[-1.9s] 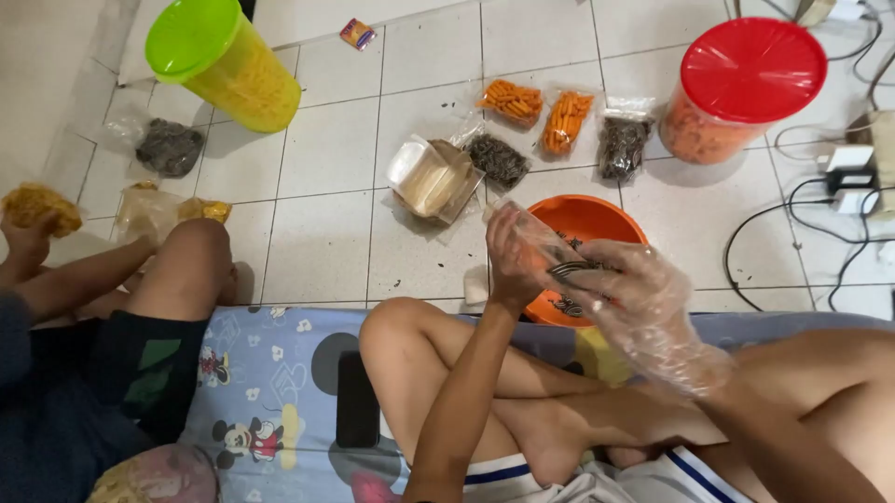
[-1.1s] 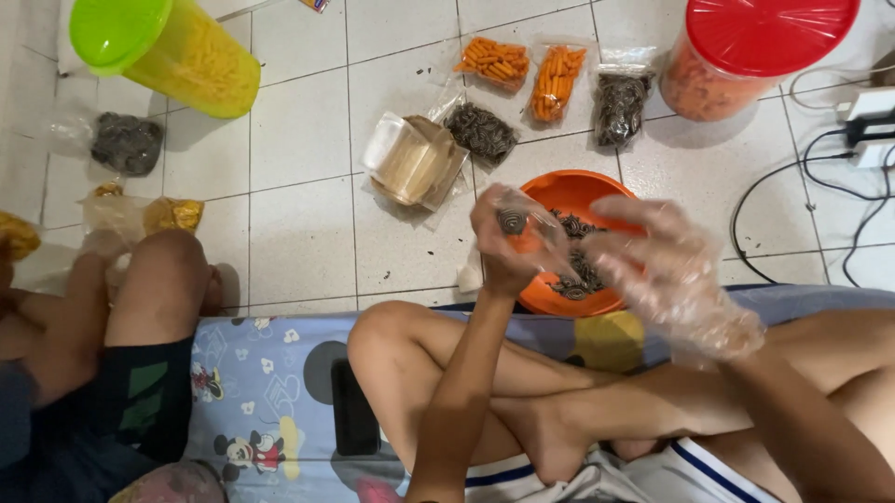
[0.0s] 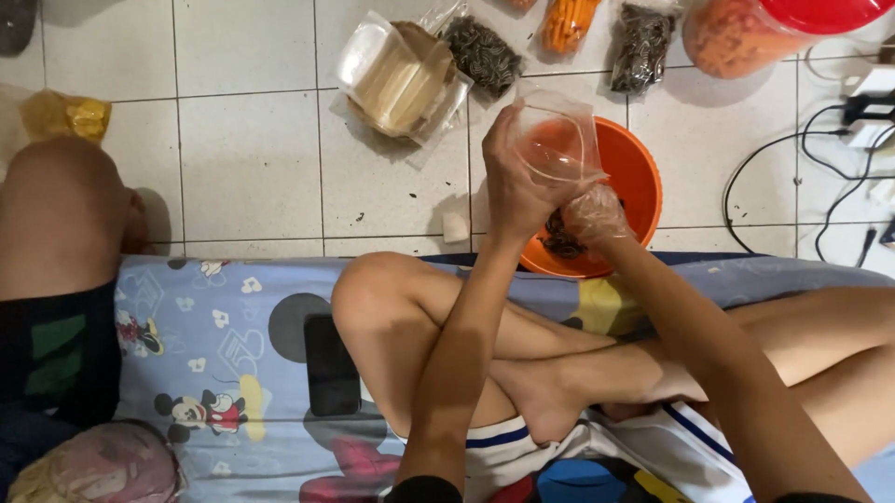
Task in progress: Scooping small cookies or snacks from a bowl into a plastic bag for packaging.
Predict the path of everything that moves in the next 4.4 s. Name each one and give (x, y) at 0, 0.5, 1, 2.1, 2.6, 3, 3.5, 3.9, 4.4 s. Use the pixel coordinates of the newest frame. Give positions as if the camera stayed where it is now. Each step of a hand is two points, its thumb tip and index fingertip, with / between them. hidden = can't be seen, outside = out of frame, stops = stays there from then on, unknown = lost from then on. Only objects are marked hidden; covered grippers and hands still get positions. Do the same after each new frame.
clear plastic bag: (554, 140) (550, 153) (554, 171) (584, 191) (648, 164) (549, 129) (584, 111) (590, 110) (593, 134)
left hand: (599, 187)/(517, 107) (595, 194)/(511, 121) (600, 212)/(516, 132) (633, 228)/(593, 171) (623, 208)/(572, 132) (581, 183)/(480, 117) (585, 176)/(504, 110) (592, 180)/(516, 106) (589, 199)/(521, 126)
right hand: (557, 224)/(572, 215) (565, 208)/(572, 212) (638, 166)/(641, 153) (618, 235)/(620, 222) (858, 317)/(830, 221) (846, 132)/(819, 103) (603, 188)/(603, 201) (578, 191)/(588, 198) (735, 94)/(736, 88)

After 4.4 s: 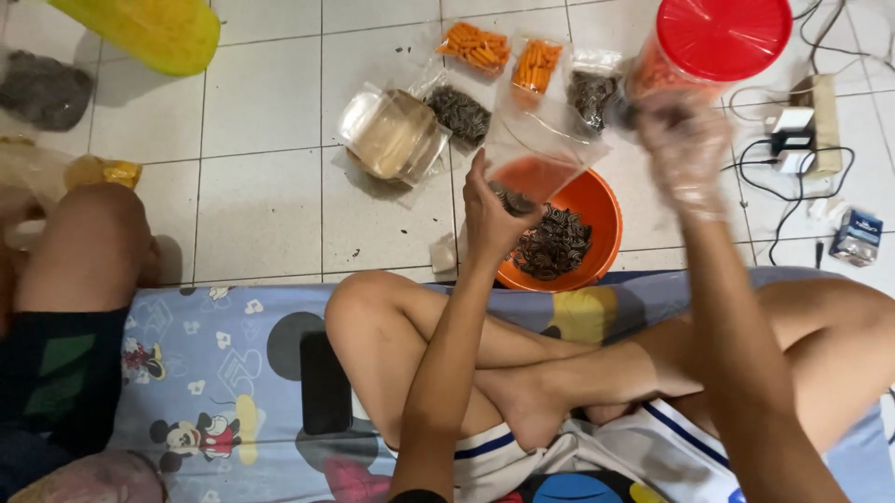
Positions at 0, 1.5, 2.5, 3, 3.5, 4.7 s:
clear plastic bag: (538, 154) (499, 142) (508, 133) (523, 138) (543, 149) (483, 130)
left hand: (543, 207)/(480, 151) (547, 191)/(458, 147) (535, 187)/(460, 144) (543, 197)/(470, 149) (547, 207)/(482, 156) (524, 174)/(438, 141)
right hand: (640, 114)/(638, 109) (560, 220)/(564, 216) (542, 216)/(552, 224) (621, 113)/(671, 114) (622, 116)/(613, 97) (572, 218)/(574, 234)

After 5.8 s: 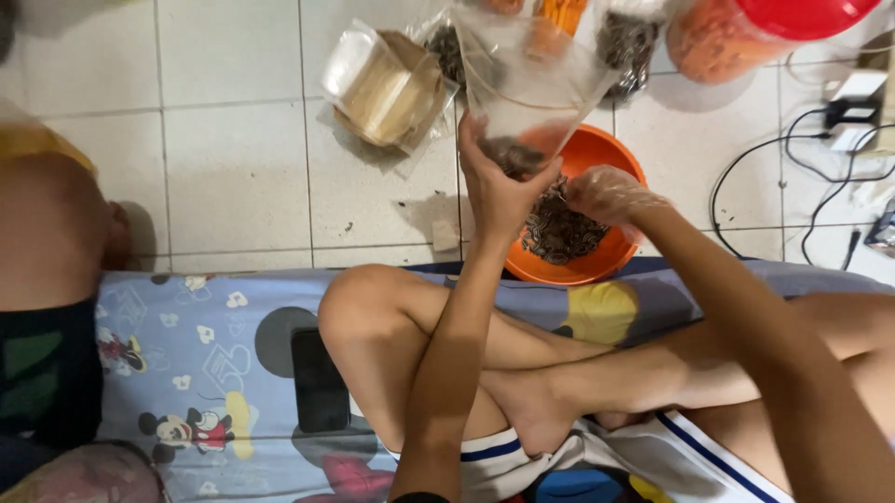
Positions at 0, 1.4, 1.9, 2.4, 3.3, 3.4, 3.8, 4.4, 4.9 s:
clear plastic bag: (527, 95) (640, 200) (497, 131) (473, 136) (577, 162) (571, 156) (572, 136) (589, 127) (592, 142)
left hand: (561, 162)/(465, 109) (582, 220)/(578, 163) (591, 198)/(490, 151) (568, 197)/(489, 151) (588, 196)/(518, 144) (569, 193)/(499, 149) (559, 190)/(501, 130) (565, 184)/(509, 122) (568, 192)/(517, 132)
right hand: (567, 209)/(575, 206) (739, 216)/(730, 207) (809, 179)/(812, 166) (740, 189)/(733, 171) (685, 195)/(673, 183) (671, 204)/(658, 189) (619, 232)/(614, 232) (562, 259)/(562, 265) (543, 250)/(535, 252)

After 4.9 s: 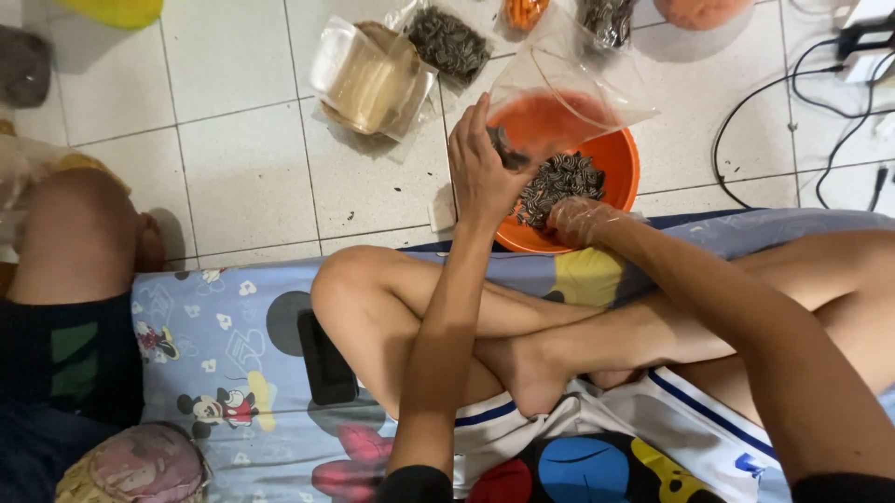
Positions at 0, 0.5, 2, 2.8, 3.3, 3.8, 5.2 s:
clear plastic bag: (562, 101) (553, 114) (470, 81) (524, 75) (543, 83) (521, 87) (511, 73)
handful of dark striped cookies: hidden hidden hidden hidden (640, 68) (516, 50) hidden
left hand: (547, 154)/(485, 99) (541, 160)/(486, 103) (518, 135)/(430, 105) (534, 138)/(455, 90) (538, 148)/(464, 99) (536, 159)/(460, 102) (530, 130)/(442, 91)
right hand: (551, 222)/(543, 225) (563, 212)/(556, 208) (578, 194)/(580, 199) (529, 226)/(547, 227) (635, 80)/(646, 81) (501, 68)/(502, 52) (517, 160)/(521, 162)

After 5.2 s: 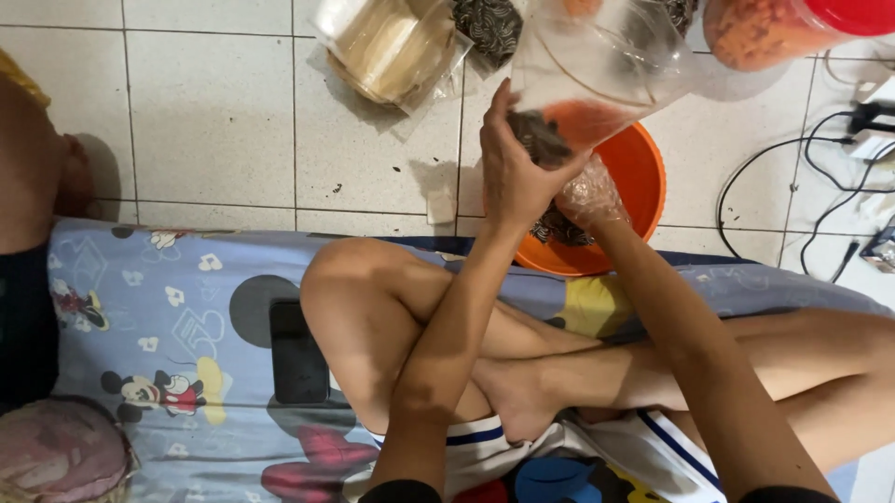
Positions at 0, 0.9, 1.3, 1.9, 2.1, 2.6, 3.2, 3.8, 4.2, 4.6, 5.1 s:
clear plastic bag: (590, 84) (604, 123) (640, 167) (650, 172) (657, 169) (484, 67) (554, 67) (589, 106) (537, 95) (532, 73) (573, 70)
handful of dark striped cookies: hidden (730, 193) (864, 147) hidden hidden hidden hidden hidden hidden hidden hidden
left hand: (590, 152)/(505, 85) (591, 195)/(539, 107) (597, 231)/(583, 131) (615, 238)/(600, 135) (625, 233)/(590, 129) (548, 134)/(433, 98) (563, 138)/(469, 86) (578, 171)/(505, 104) (584, 179)/(492, 111) (572, 150)/(467, 95) (580, 147)/(490, 79)
right hand: (545, 169)/(546, 171) (735, 200)/(727, 191) (868, 160)/(858, 155) (770, 195)/(764, 180) (841, 159)/(832, 157) (572, 203)/(572, 207) (555, 182)/(564, 169) (711, 117)/(712, 112) (754, 99)/(738, 105) (599, 176)/(602, 179) (583, 182)/(582, 160)

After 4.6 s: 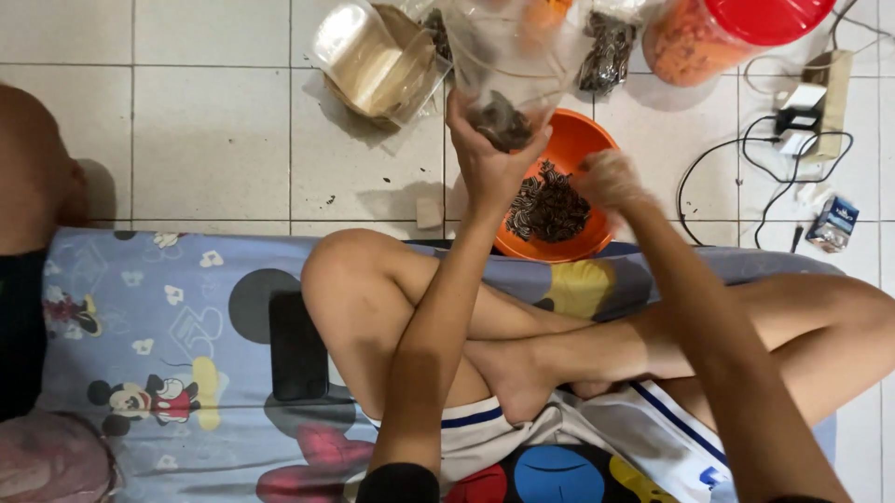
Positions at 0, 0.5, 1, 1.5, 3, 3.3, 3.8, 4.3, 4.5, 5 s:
clear plastic bag: (509, 67) (542, 68) (559, 63) (582, 85) (502, 86) (511, 82) (532, 77) (569, 73) stops
handful of dark striped cookies: hidden hidden (589, 128) (674, 65) hidden hidden hidden hidden hidden hidden
handful of dark striped cookies: hidden hidden hidden hidden hidden hidden (584, 171) (724, 11) outside (622, 22)
left hand: (548, 132)/(456, 89) (554, 134)/(473, 79) (553, 142)/(488, 76) (567, 154)/(510, 93) (552, 126)/(471, 89) (554, 130)/(472, 86) (553, 141)/(477, 81) (559, 150)/(499, 83) (565, 151)/(503, 86) (557, 153)/(511, 85)
right hand: (573, 174)/(576, 178) (559, 184)/(556, 166) (596, 142)/(600, 133) (661, 79)/(671, 63) (547, 179)/(546, 171) (550, 191)/(559, 184) (577, 184)/(575, 158) (708, 36)/(700, 10) (660, 12)/outside (631, 18)/outside

